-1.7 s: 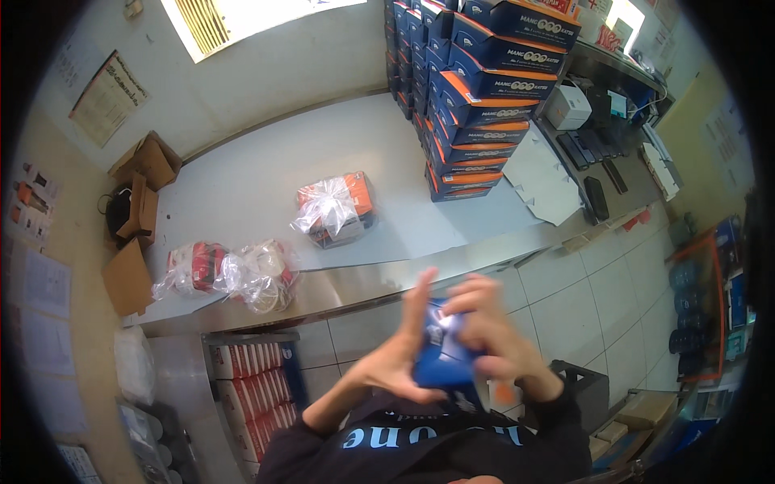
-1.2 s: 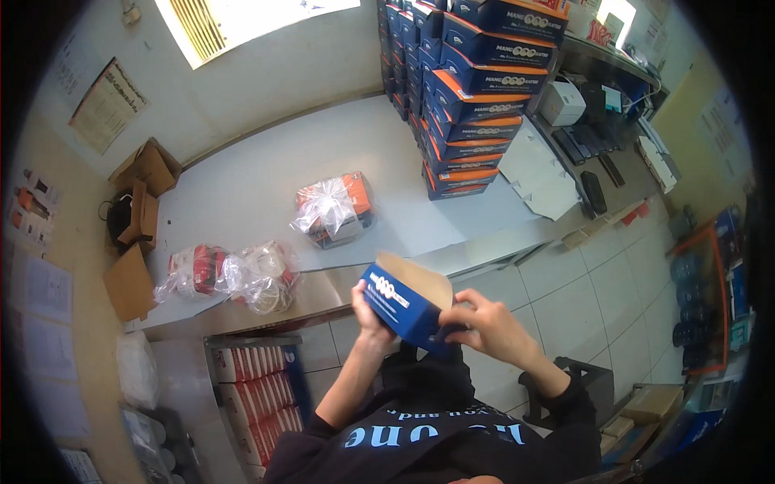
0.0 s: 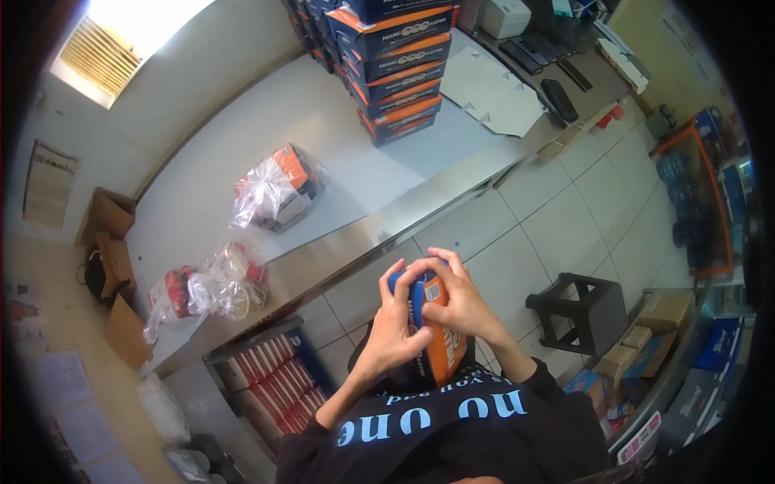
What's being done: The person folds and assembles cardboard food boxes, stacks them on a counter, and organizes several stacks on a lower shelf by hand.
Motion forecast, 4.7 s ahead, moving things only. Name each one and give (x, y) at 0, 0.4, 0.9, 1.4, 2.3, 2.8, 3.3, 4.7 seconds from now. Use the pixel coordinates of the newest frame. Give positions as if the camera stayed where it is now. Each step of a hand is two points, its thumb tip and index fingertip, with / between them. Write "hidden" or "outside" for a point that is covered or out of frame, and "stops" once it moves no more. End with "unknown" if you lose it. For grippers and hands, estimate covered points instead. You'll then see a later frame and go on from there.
blue and orange food box: (434, 324) (417, 301) (430, 264) (397, 189) outside outside outside (476, 242)
stack of blue and orange boxes: (397, 67) (397, 67) (397, 67) (397, 67) (397, 67) (403, 45) (416, 65) (427, 279)
left hand: (423, 324)/(415, 265) (427, 344)/(394, 269) (423, 290)/(363, 243) (367, 193)/(350, 183) (381, 87)/(331, 85) (413, 131)/(374, 159) (408, 160)/(377, 165) (385, 305)/(371, 304)
right hand: (418, 312)/(415, 270) (431, 365)/(427, 276) (432, 258)/(427, 208) (464, 169)/(480, 102) unknown

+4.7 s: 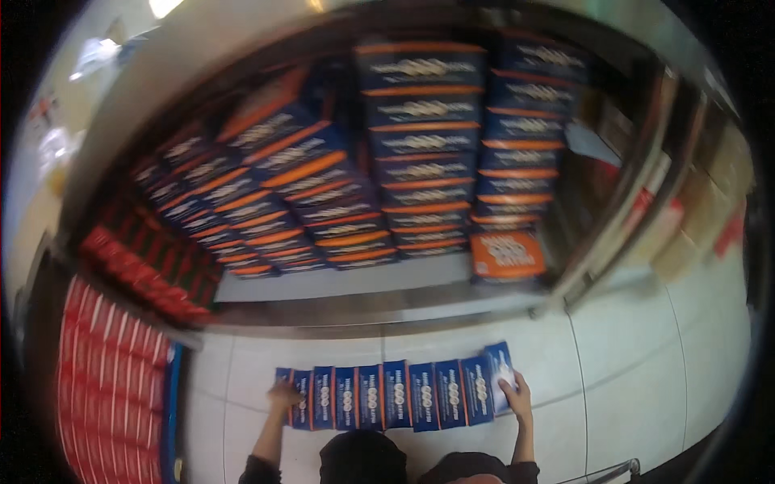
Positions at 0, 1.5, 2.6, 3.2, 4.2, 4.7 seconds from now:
blue and orange food box: (500, 378) (533, 381) (531, 144) (541, 157) stops
stack of blue and orange boxes: (390, 394) (467, 383) (528, 207) (531, 212) stops
stack of two blue and orange boxes: (358, 397) (364, 380) (364, 380) (371, 381) (536, 92) (560, 89)
left hand: (303, 389)/(289, 376) (427, 378)/(415, 339) (506, 259)/(483, 248) (383, 391)/(357, 374) (584, 152)/(562, 142) (539, 141)/(471, 94)
right hand: (502, 377)/(509, 366) (533, 392)/(548, 372) (557, 184)/(553, 136) (416, 390)/(413, 373) (592, 100)/(563, 54) (582, 127)/(602, 76)

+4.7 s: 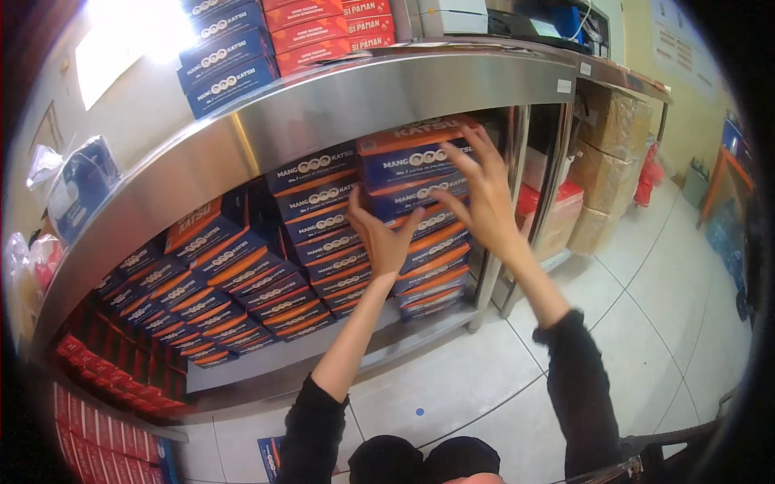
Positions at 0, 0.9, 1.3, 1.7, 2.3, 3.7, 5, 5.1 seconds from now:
stack of three blue and orange boxes: (270, 457) (270, 457) (315, 451) (303, 356) (353, 313) hidden hidden hidden
left hand: (417, 209)/(355, 187) (334, 365)/(298, 350) (314, 458)/(297, 455) (354, 367)/(349, 360) (371, 348)/(318, 333) (635, 125)/(555, 124) (37, 272)/(37, 250) (22, 297)/(22, 259)
right hand: (444, 191)/(452, 144) (467, 314)/(474, 286) (346, 451)/(343, 439) (352, 366)/(326, 343) (396, 363)/(392, 347) outside unknown

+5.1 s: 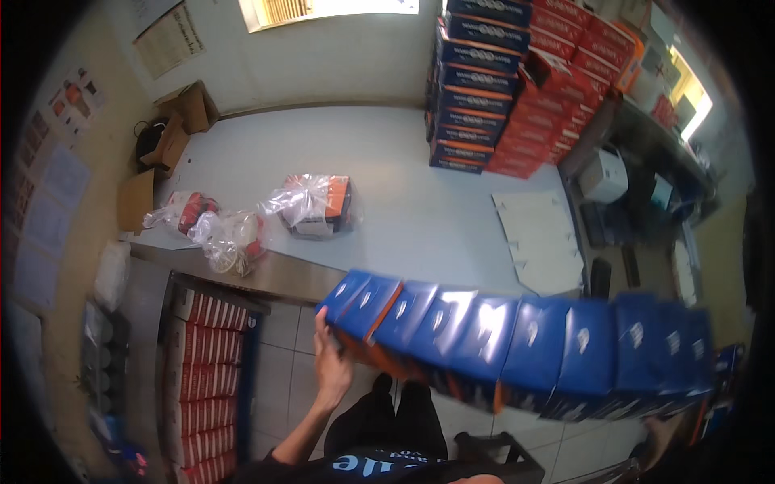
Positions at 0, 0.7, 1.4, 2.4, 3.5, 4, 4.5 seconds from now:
stack of blue and orange boxes: (515, 345) (387, 352) (419, 350) (459, 286) (455, 301) stops
left hand: (354, 340)/(326, 308) (325, 340)/(316, 323) (407, 351)/(398, 333) (449, 300)/(429, 289) (425, 271)/(403, 264) (427, 256)/(425, 246) (426, 259)/(428, 250)
right hand: (640, 412)/(665, 385) (438, 362)/(452, 350) (450, 357)/(457, 354) (473, 302)/(473, 287) (467, 309)/(464, 302) (461, 296)/(456, 289) (459, 305)/(456, 300)

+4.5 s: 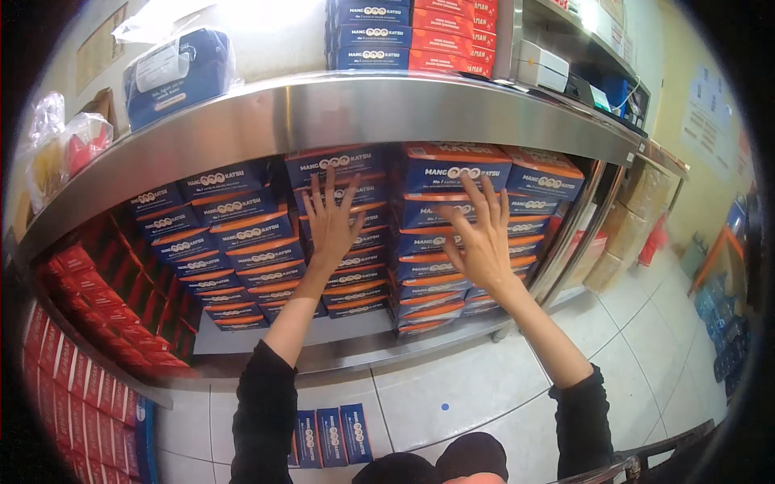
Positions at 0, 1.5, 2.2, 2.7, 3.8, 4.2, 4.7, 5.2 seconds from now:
stack of blue and orange boxes: (345, 230) (343, 234) (341, 233) (343, 230) (336, 208) stops
stack of five blue and orange boxes: (317, 438) (317, 438) (317, 438) (317, 438) (332, 422) (338, 302) (350, 292) (350, 286)
left hand: (362, 212)/(359, 175) (341, 227)/(342, 179) (324, 224)/(346, 179) (324, 221)/(345, 178) (290, 435)/(278, 424) (340, 357)/(329, 355) (363, 349)/(320, 331) (343, 391)/(320, 374)
right hand: (454, 238)/(443, 212) (478, 391)/(470, 374) (347, 244)/(348, 237) (348, 240)/(347, 231) (392, 426)/(394, 390) (349, 300)/(326, 263) (358, 281)/(338, 263) (430, 420)/(405, 410)

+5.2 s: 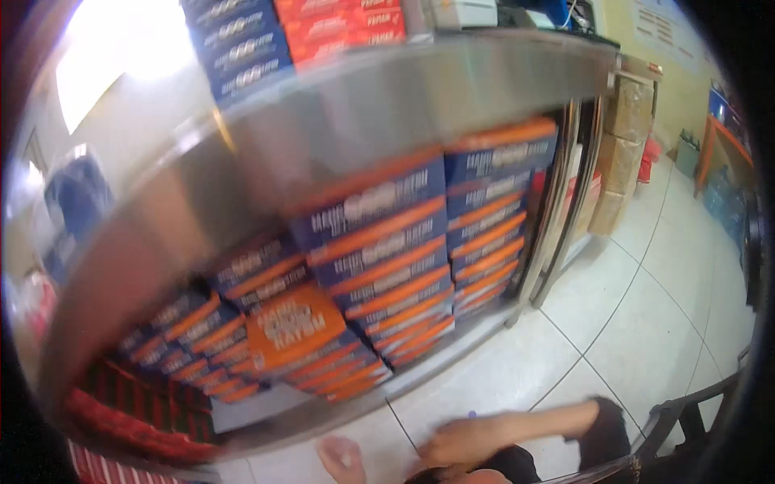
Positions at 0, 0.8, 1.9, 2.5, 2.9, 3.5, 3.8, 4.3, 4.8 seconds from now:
stack of blue and orange boxes: hidden hidden hidden hidden outside (363, 481) (363, 481) (421, 453) (207, 370)

